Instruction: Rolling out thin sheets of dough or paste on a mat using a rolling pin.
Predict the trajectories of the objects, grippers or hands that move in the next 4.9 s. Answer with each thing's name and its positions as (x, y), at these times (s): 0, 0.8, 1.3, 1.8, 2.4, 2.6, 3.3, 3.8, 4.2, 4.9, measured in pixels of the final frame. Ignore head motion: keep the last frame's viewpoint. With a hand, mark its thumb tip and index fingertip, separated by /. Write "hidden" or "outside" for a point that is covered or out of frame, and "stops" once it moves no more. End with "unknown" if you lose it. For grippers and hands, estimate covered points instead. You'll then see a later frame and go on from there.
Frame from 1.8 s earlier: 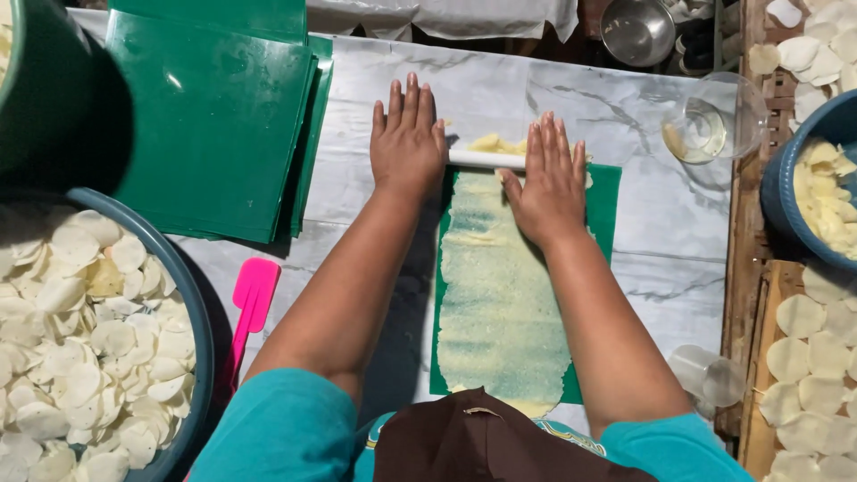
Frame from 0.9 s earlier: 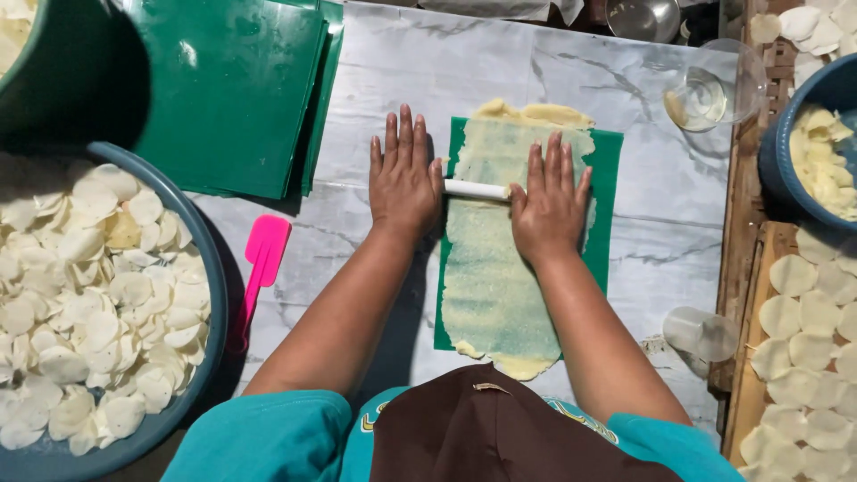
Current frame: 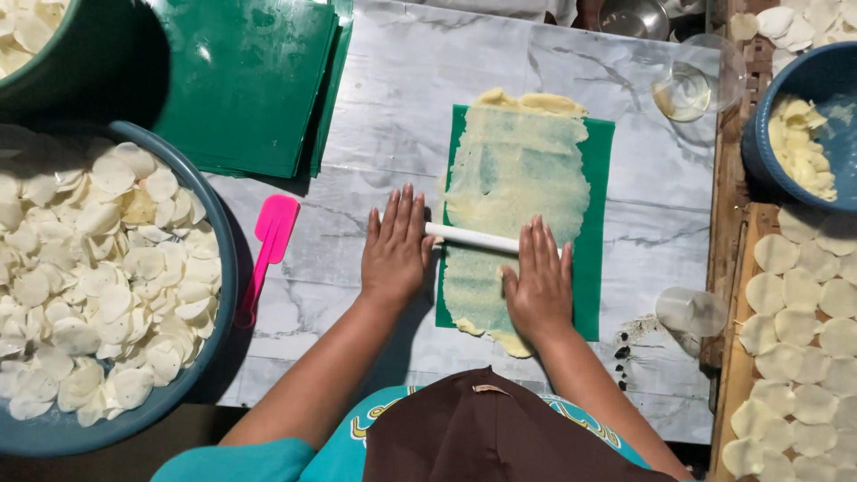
white rolling pin: (473, 238) (471, 238) (476, 258) (476, 300) (483, 347) (471, 348) (446, 246) (456, 253) (457, 253) (418, 274)
small yellow dough scrap: (550, 103) (550, 103) (550, 103) (550, 103) (550, 103) (550, 103) (548, 104) (536, 102) (584, 69) (453, 184)
left hand: (434, 237)/(420, 196) (435, 249)/(424, 209) (438, 218)/(425, 178) (432, 279)/(417, 239) (429, 357)/(433, 319) (415, 348)/(428, 335) (398, 280)/(403, 254) (414, 275)/(414, 253) (412, 273)/(414, 251) (375, 304)/(377, 277)
right hand: (501, 267)/(524, 226) (500, 275)/(519, 236) (508, 232)/(525, 198) (531, 291)/(535, 256) (514, 353)/(528, 318) (518, 352)/(519, 324) (569, 117)/(562, 92) (550, 110)/(546, 99) (580, 55)/(591, 49) (459, 169)/(466, 163)

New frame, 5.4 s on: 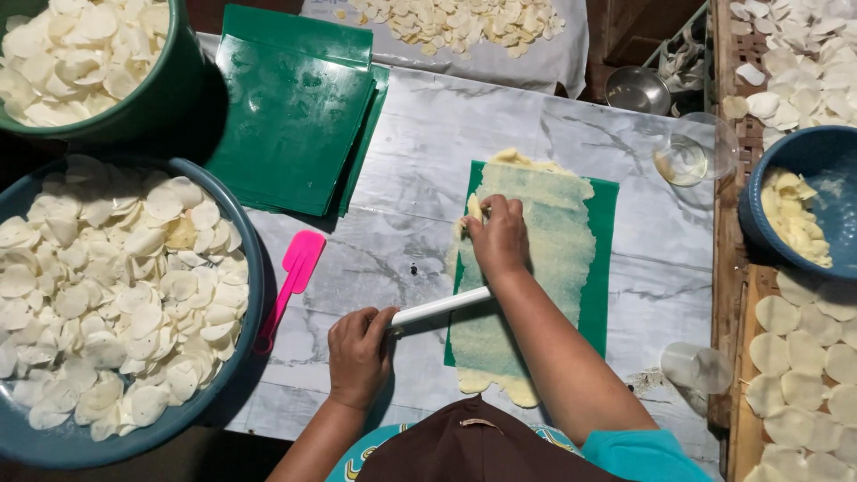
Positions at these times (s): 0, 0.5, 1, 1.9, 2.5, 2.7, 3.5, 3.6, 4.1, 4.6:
white rolling pin: (428, 309) (466, 240) (479, 214) (486, 231) (479, 222) (474, 234) (480, 244) (477, 235) (472, 250) (476, 199)
left hand: (390, 333)/(394, 309) (428, 245)/(432, 229) (460, 200)/(451, 172) (445, 230)/(452, 217) (455, 207)/(448, 178) (456, 229)/(450, 197) (445, 218)/(435, 189) (442, 201)/(432, 171) (440, 235)/(428, 202) (444, 135)/(428, 100)
right hand: (468, 221)/(482, 207) (504, 258)/(502, 238) (498, 205)/(521, 173) (522, 251)/(520, 224) (502, 237)/(517, 205) (520, 257)/(512, 232) (509, 258)/(512, 225) (504, 237)/(514, 204) (496, 276)/(515, 239) (502, 162)/(522, 130)

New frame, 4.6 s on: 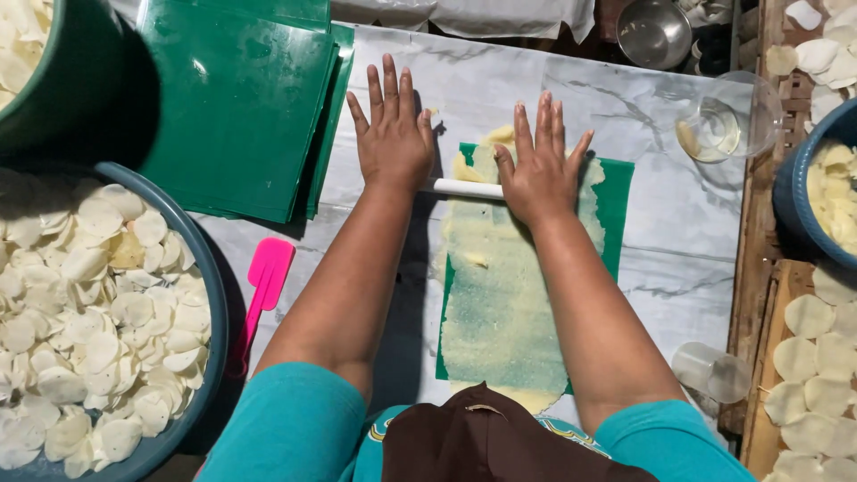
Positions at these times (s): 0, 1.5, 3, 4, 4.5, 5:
white rolling pin: (466, 189) (475, 167) (478, 192) (466, 268) (456, 233) (450, 274)
left hand: (426, 112)/(404, 68) (451, 138)/(435, 102) (447, 134)/(421, 88) (432, 237)/(430, 193) (432, 179)/(421, 137) (411, 216)/(397, 172)
right hand: (496, 145)/(520, 102) (500, 165)/(527, 124) (525, 152)/(542, 118) (498, 288)/(522, 251) (502, 210)/(526, 174) (508, 234)/(527, 201)

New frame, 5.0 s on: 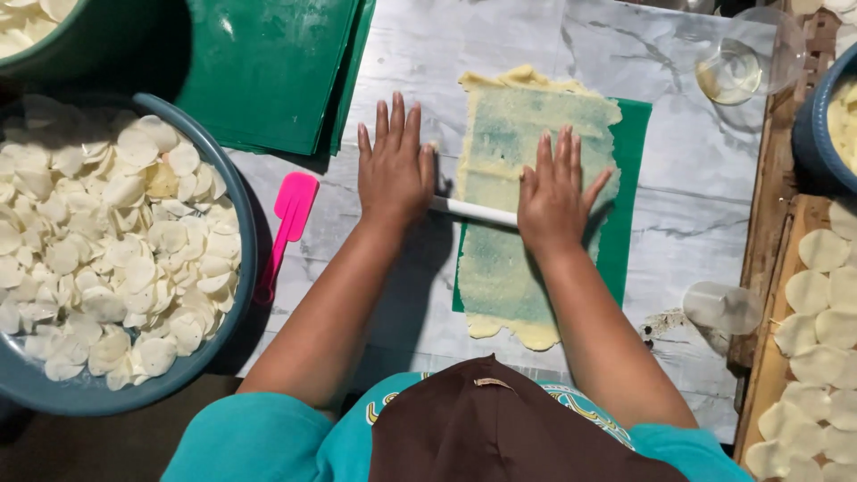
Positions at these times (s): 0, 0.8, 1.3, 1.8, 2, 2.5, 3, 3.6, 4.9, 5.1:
white rolling pin: (466, 209) (460, 206) (459, 200) (467, 217) (470, 217) (470, 214) (466, 265) (428, 310) (456, 229) (461, 209)
long ragged yellow dough strip: (525, 78) (525, 78) (525, 78) (513, 83) (516, 87) (586, 22) (569, 107) (468, 229) (467, 249) (467, 249)
left hand: (429, 149)/(417, 106) (443, 159)/(432, 117) (440, 153)/(421, 111) (434, 192)/(422, 160) (435, 191)/(421, 161) (436, 194)/(425, 166) (422, 258)/(430, 251) (377, 310)/(387, 301) (433, 212)/(430, 175) (443, 179)/(433, 149)
right hand: (523, 168)/(543, 136) (502, 178)/(525, 139) (479, 204)/(488, 167) (522, 85)/(517, 68) (525, 96)/(523, 80) (605, 3)/outside (588, 104)/(595, 92) (474, 228)/(479, 216) (484, 233)/(509, 195) (484, 191)/(508, 149)

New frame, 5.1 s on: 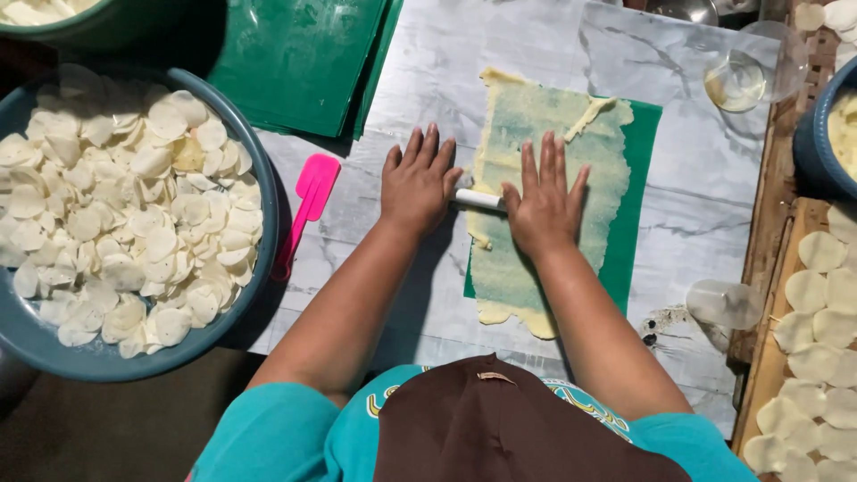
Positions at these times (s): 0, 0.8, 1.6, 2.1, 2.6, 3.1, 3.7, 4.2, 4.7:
white rolling pin: (477, 199) (484, 244) (470, 293) (495, 224) (496, 173) (498, 171) (493, 199) (486, 230) (483, 259)
left hand: (462, 169)/(453, 141) (451, 245)/(452, 208) (425, 289)/(439, 271) (452, 218)/(463, 194) (467, 108)/(451, 78) (475, 131)/(464, 98) (464, 128)/(452, 90) (450, 204)/(439, 163) (450, 229)/(446, 189)
right hand: (501, 182)/(525, 144) (506, 271)/(530, 231) (501, 315)/(509, 282) (523, 249)/(534, 214) (513, 195)/(522, 166) (525, 142)/(545, 112) (537, 154)/(562, 125) (523, 212)/(549, 184) (520, 243)/(543, 210)

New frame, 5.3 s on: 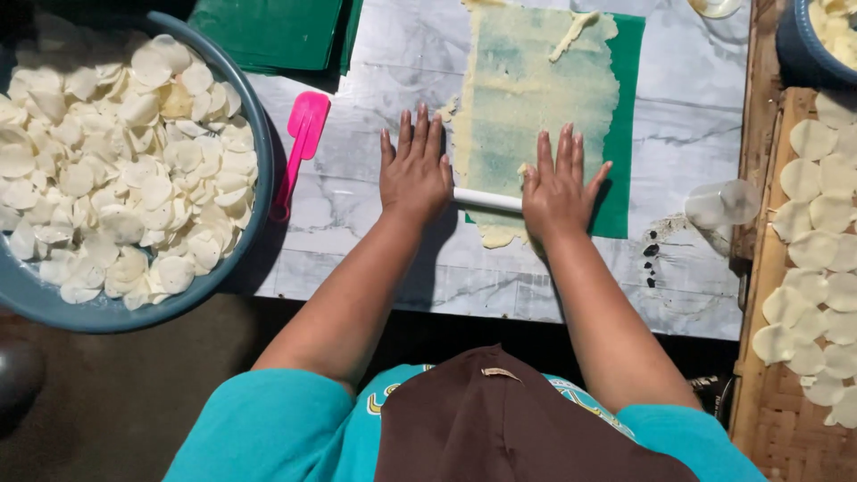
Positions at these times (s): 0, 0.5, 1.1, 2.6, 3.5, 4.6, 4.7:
white rolling pin: (486, 199) (476, 241) (548, 197) (542, 135) (546, 60) outside outside
left hand: (448, 155)/(437, 117) (428, 249)/(429, 213) (514, 182)/(511, 153) (509, 130)/(495, 93) (518, 28)/outside outside outside
right hand: (528, 169)/(542, 135) (516, 253)/(522, 216) (592, 191)/(597, 162) (568, 142)/(600, 111) (572, 46)/(605, 9) outside outside

